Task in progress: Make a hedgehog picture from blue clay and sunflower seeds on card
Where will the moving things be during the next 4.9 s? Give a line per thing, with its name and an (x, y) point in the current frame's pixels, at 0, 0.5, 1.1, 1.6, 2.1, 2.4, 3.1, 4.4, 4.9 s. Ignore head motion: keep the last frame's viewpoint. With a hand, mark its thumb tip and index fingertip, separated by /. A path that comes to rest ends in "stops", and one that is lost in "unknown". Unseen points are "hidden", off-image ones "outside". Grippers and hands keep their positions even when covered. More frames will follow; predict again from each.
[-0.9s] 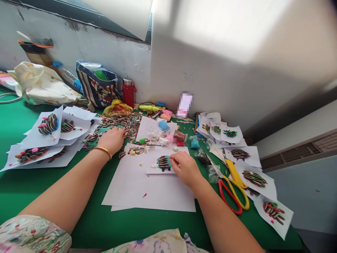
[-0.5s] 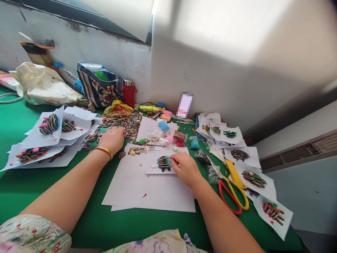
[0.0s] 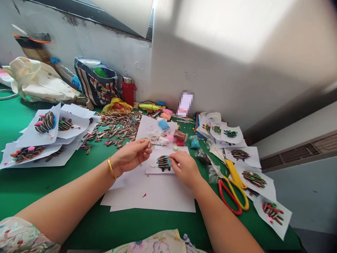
striped sunflower seed: (149, 143) (163, 160) (169, 155) (166, 154) (165, 155) (165, 155) hidden hidden hidden
striped sunflower seed: hidden hidden hidden hidden hidden hidden (157, 158) (168, 156) (168, 156)
left hand: (151, 143)/(148, 145) (165, 159)/(161, 163) (155, 148)/(153, 151) (156, 149)/(153, 151) (155, 149)/(154, 150) (155, 149)/(155, 150) (159, 161)/(164, 152) (160, 154)/(158, 155) (160, 154)/(158, 155)
right hand: (171, 158)/(168, 160) (163, 166)/(162, 169) (173, 156)/(169, 155) (169, 154)/(165, 154) (169, 154)/(164, 156) (169, 154)/(164, 156) (162, 160)/(158, 157) (174, 156)/(170, 157) (171, 157)/(167, 157)

